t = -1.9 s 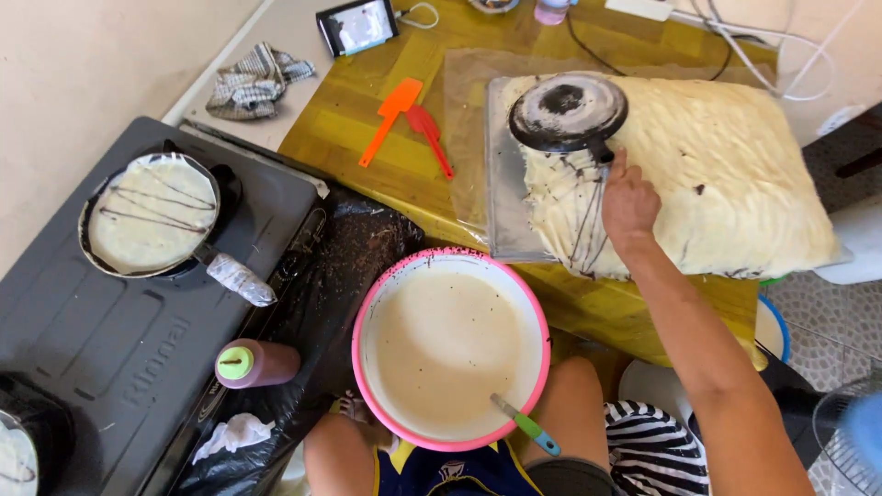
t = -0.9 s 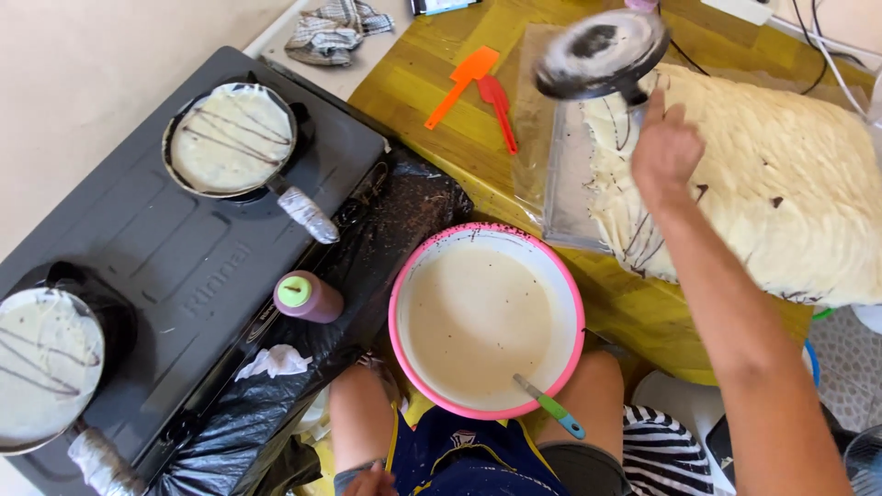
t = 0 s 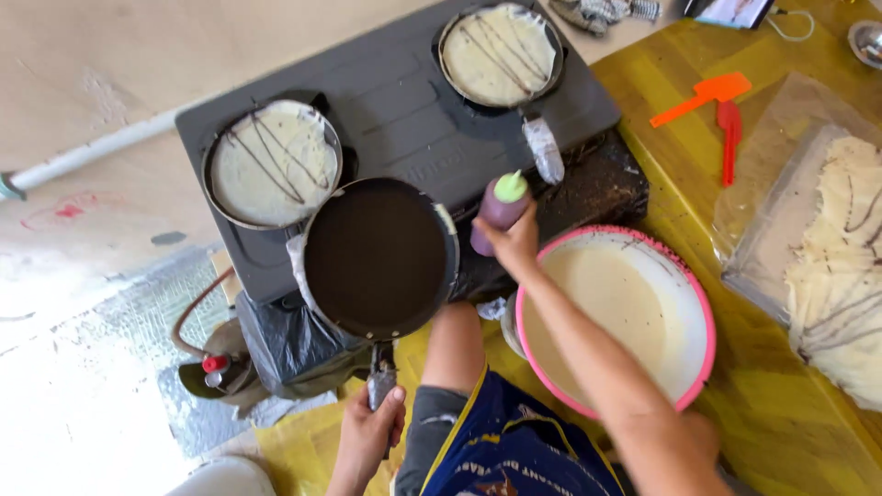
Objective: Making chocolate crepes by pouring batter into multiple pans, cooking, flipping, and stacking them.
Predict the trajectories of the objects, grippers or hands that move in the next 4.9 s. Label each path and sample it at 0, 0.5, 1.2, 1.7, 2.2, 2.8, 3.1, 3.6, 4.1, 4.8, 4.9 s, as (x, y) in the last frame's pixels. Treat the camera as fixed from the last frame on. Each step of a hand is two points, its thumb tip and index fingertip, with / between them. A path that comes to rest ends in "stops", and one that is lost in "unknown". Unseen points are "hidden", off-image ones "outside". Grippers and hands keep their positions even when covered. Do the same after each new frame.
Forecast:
small black frying pan with wrapped handle: (378, 259) (582, 330) (367, 249) (483, 281) (594, 311) outside outside outside outside outside outside
chocolate squeeze bottle with green cap: (502, 214) (640, 324) (552, 257) (513, 244) (478, 232) stops
red spatula: (729, 139) (729, 139) (729, 139) (729, 143) (793, 273) outside outside outside outside outside outside
left hand: (398, 391)/(397, 405) (530, 416)/(512, 433) (397, 402)/(396, 402) unknown
right hand: (478, 223)/(519, 194) (656, 337)/(671, 304) (528, 286)/(564, 235) (703, 182)/(721, 165) (798, 313)/(803, 299) outside outside outside outside outside outside

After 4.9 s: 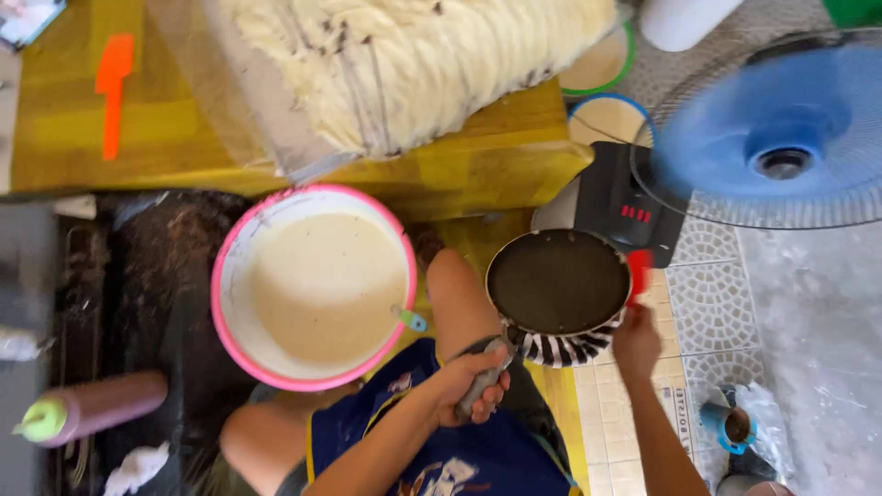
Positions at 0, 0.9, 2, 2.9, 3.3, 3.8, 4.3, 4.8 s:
small black frying pan with wrapped handle: (558, 282) (242, 366) (255, 312) (220, 286) (288, 308) (277, 296) (293, 299) (247, 335)
ladle with green handle: (408, 318) (408, 318) (310, 303) (269, 328) (311, 275) (342, 255) (334, 256) (382, 314)
red spatula: (638, 276) (153, 115) stops
left hand: (501, 348)/(499, 383) (306, 462)/(325, 464) (275, 388)/(294, 404) (299, 363)/(322, 373) (303, 372)/(315, 396) (300, 397)/(314, 416) (307, 393)/(322, 412) (223, 445)/(223, 463)
right hand: (630, 310)/(633, 308) (271, 225)/(251, 192) (399, 296)/(378, 276) (380, 320)/(343, 308) (394, 288)/(378, 261) (432, 277)/(419, 249) (409, 280)/(401, 249) (430, 323)/(422, 303)

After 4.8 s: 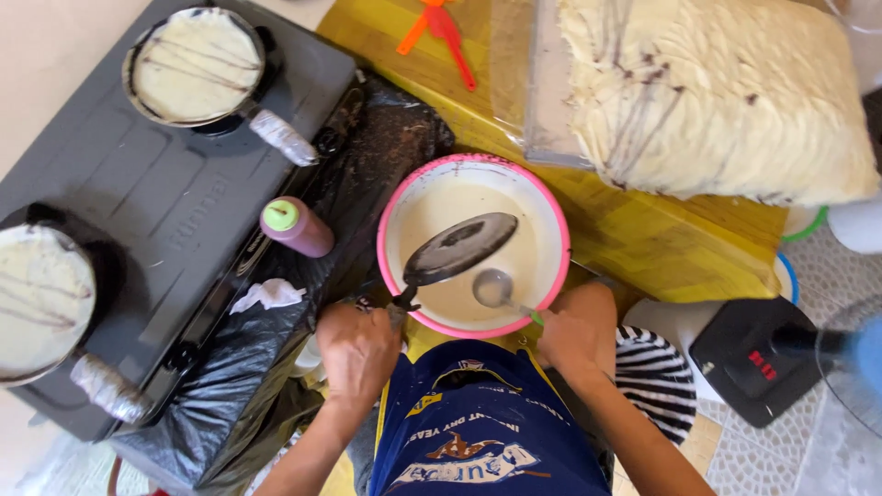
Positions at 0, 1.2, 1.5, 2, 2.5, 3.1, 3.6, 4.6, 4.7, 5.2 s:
small black frying pan with wrapped handle: (460, 248) (248, 81) (212, 61) (205, 75) stops
small black frying pan with wrapped handle: (194, 66) outside (450, 62) outside outside (214, 251) (274, 296) (388, 243) (299, 257) (279, 287)
chocolate squeeze bottle with green cap: (298, 227) (298, 227) (298, 227) (298, 227) (298, 227) (298, 227) (354, 227) (496, 217) (421, 206) (352, 218)
ladle with green handle: (513, 303) (534, 316) (534, 316) (534, 316) (534, 316) (534, 316) (534, 316) (534, 316) (534, 316) (534, 292)
left hand: (389, 317)/(377, 330) (303, 153)/(326, 171) (275, 117)/(303, 131) (349, 210)/(416, 215) (411, 292)/(438, 299) (358, 364)/(349, 350) (334, 406)/(343, 422) (399, 360)/(409, 375) (359, 388)/(362, 392) (349, 425)/(355, 410)
right hand: (547, 336)/(543, 316) (347, 67)/(326, 75) (544, 171)/(509, 163) (677, 134)/(702, 87) (719, 72)/(727, 33) (363, 299)/(365, 309) (346, 248)/(344, 184) (470, 222)/(494, 171) (408, 233)/(424, 178) (408, 264)/(403, 249)

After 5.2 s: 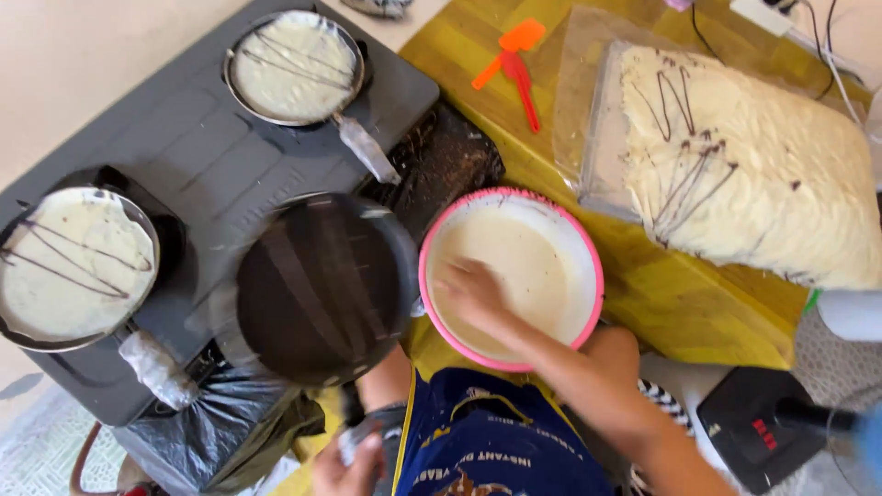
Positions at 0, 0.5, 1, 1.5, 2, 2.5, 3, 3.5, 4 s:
small black frying pan with wrapped handle: (320, 289) (470, 276) (482, 269) (462, 254) (498, 233) (532, 290) (501, 280) (514, 284) (503, 262)
chocolate squeeze bottle with green cap: (415, 234) (350, 235) stops
ladle with green handle: (565, 333) (565, 310) (561, 303) (565, 262) (559, 298) (575, 290) (599, 294) (539, 343) (524, 348)
left hand: (371, 444)/(375, 428) (438, 362)/(408, 369) (449, 328)/(437, 351) (430, 328)/(432, 355) (481, 329)/(486, 352) (494, 361)/(482, 380) (468, 362)/(450, 376) (439, 346)/(432, 355) (449, 345)/(436, 349)
right hand: (444, 287)/(441, 271) (606, 326)/(602, 326) (623, 347)/(619, 322) (630, 317)/(622, 289) (639, 356)/(626, 329) (622, 343)/(625, 320) (642, 351)/(649, 327) (572, 364)/(565, 358) (515, 347)/(518, 329)

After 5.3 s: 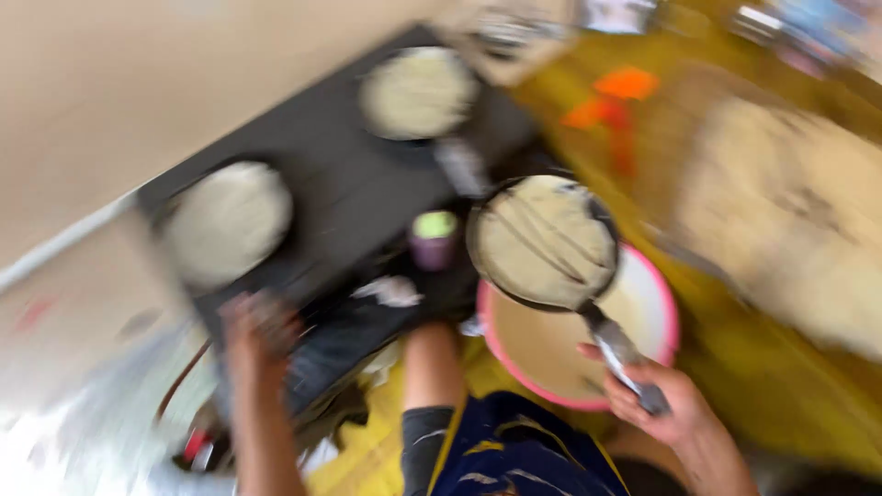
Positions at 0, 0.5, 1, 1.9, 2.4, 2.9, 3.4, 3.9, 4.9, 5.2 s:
small black frying pan with wrapped handle: (227, 223) (213, 242) stops
small black frying pan with wrapped handle: (543, 242) (802, 191) (785, 155) (354, 319) (552, 344) (559, 339) (264, 325) (511, 330) (526, 297) (530, 297)
chocolate squeeze bottle with green cap: (434, 240) (434, 240) (434, 240) (435, 256) (592, 339) (660, 378) (424, 259) stops
ladle with green handle: hidden (627, 435) (627, 435) (627, 435) (627, 435) (627, 435) (627, 435) (600, 410) (626, 346) (640, 321)
right hand: (631, 370)/(586, 351) (808, 300)/(841, 276) (785, 274)/(816, 254) (421, 267)/(444, 230) (606, 370)/(611, 326) (620, 377)/(659, 343) (408, 285)/(439, 241) (621, 423)/(629, 430) (683, 403)/(669, 373) (696, 383)/(677, 352)

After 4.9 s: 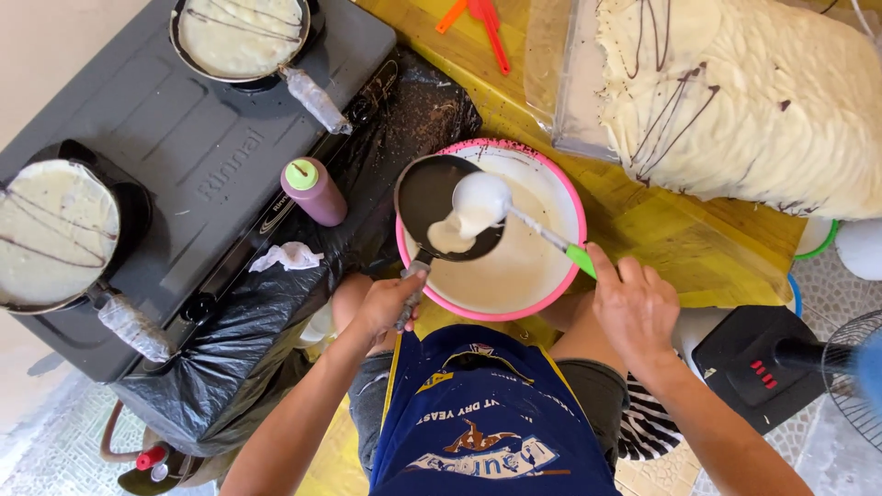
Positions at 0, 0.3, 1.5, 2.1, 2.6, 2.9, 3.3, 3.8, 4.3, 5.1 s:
small black frying pan with wrapped handle: (241, 32) (241, 32) (241, 32) (241, 32) (241, 32) (241, 32) (241, 32) (241, 32) (239, 23) (546, 103)
small black frying pan with wrapped handle: (449, 208) (454, 207) (515, 243) (533, 244) (528, 239) (487, 237) (488, 231) (490, 227) (457, 247) (235, 20)
ladle with green handle: (537, 230) (541, 199) (575, 233) (557, 246) (538, 251) (577, 249) (527, 297) (542, 316) stops
left hand: (424, 271)/(417, 298) (421, 289)/(433, 316) (466, 325)/(455, 346) (477, 327)/(465, 350) (478, 319)/(469, 342) (450, 315)/(420, 322) (421, 300)/(394, 310) (424, 287)/(398, 306) (440, 316)/(437, 334) (289, 93)/(306, 101)
right hand: (609, 271)/(592, 246) (615, 248)/(593, 223) (622, 299)/(630, 270) (612, 302)/(623, 275) (588, 304)/(599, 280) (620, 301)/(629, 282) (560, 320)/(554, 315) (559, 300)/(568, 284) (312, 79)/(304, 110) (619, 210)/(584, 205)

